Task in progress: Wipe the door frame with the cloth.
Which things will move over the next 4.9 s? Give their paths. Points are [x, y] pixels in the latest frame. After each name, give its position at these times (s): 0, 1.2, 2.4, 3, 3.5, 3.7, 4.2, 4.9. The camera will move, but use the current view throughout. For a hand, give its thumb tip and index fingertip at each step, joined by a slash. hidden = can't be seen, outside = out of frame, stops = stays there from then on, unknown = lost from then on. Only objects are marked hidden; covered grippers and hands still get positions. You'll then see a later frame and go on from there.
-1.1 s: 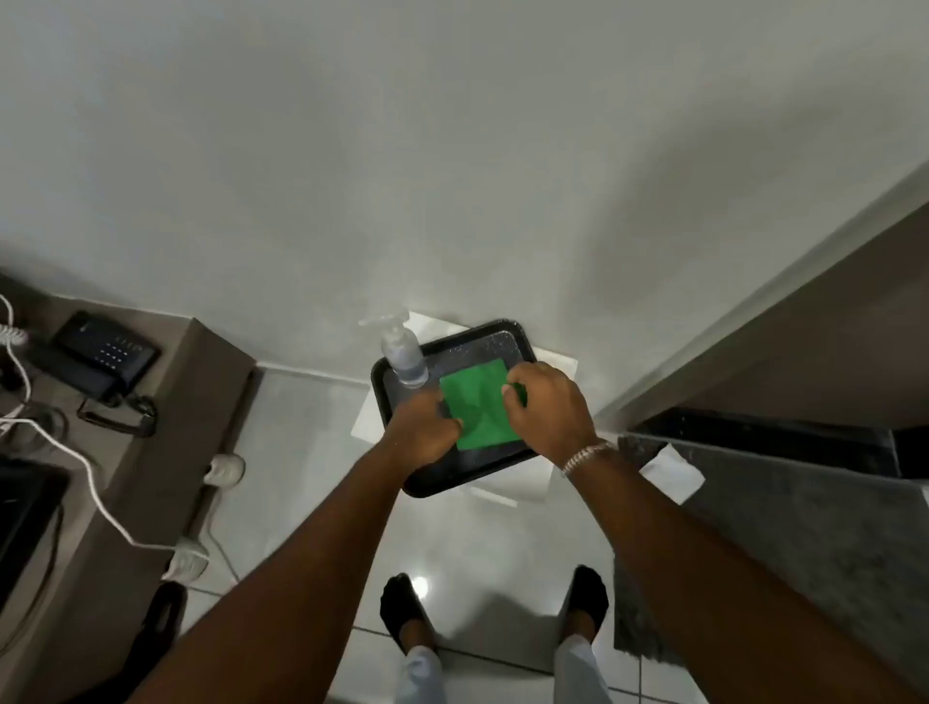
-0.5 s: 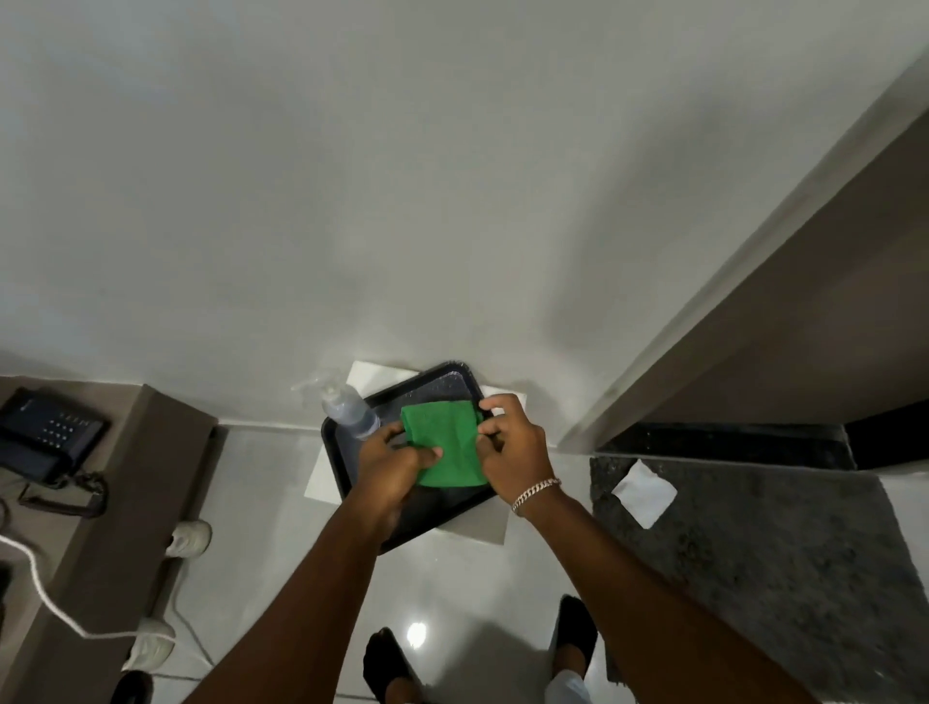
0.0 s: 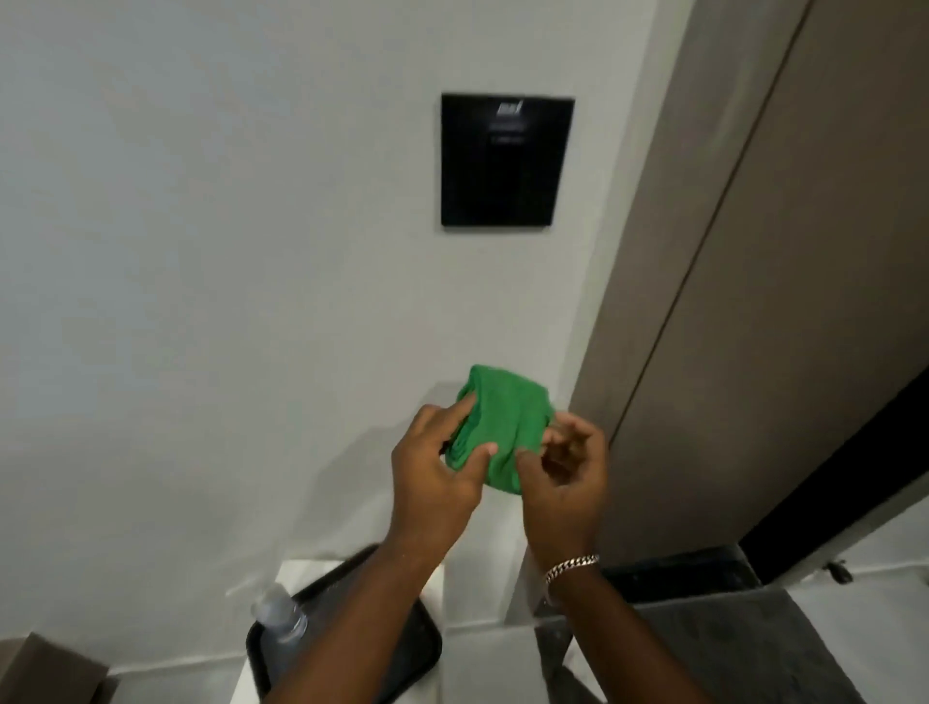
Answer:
green cloth: [502, 424] [712, 107] outside outside outside outside outside outside
left hand: [498, 439]/[480, 385] outside outside outside outside outside outside outside
right hand: [528, 443]/[561, 412] [638, 94]/[754, 12] outside outside outside outside outside outside

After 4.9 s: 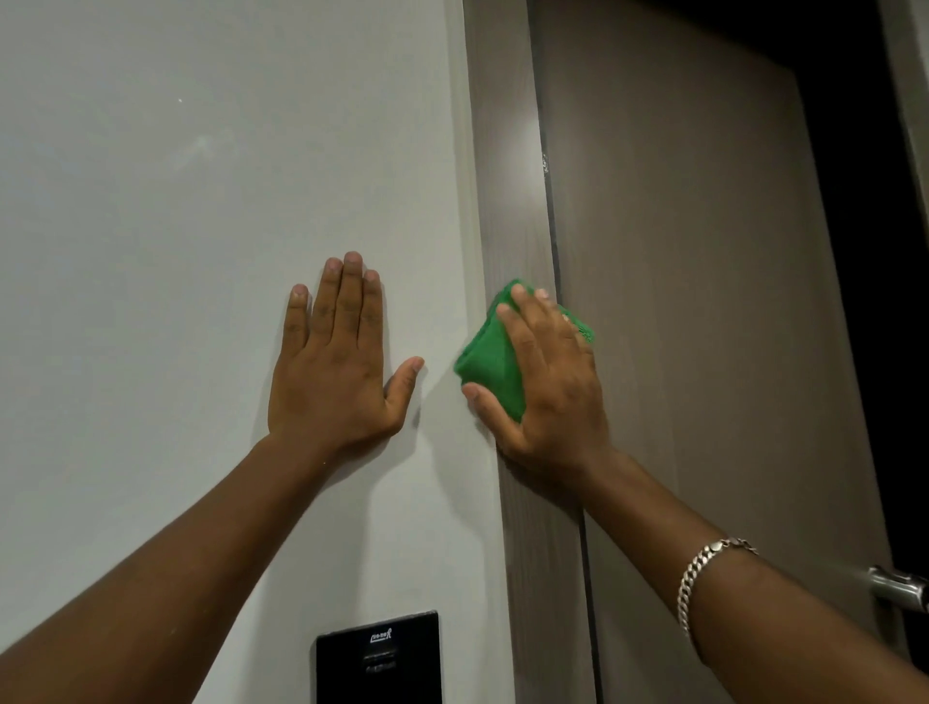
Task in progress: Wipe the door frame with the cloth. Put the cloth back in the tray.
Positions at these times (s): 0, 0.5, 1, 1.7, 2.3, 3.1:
green cloth: [520, 351] [516, 323] [509, 268] [535, 470] outside outside
left hand: [412, 357]/[362, 270] [413, 357]/[364, 269] [415, 349]/[367, 262] [501, 490]/[487, 467] outside unknown
right hand: [471, 381]/[506, 306] [475, 367]/[502, 291] [471, 296]/[502, 229] [479, 557]/[511, 442] outside outside

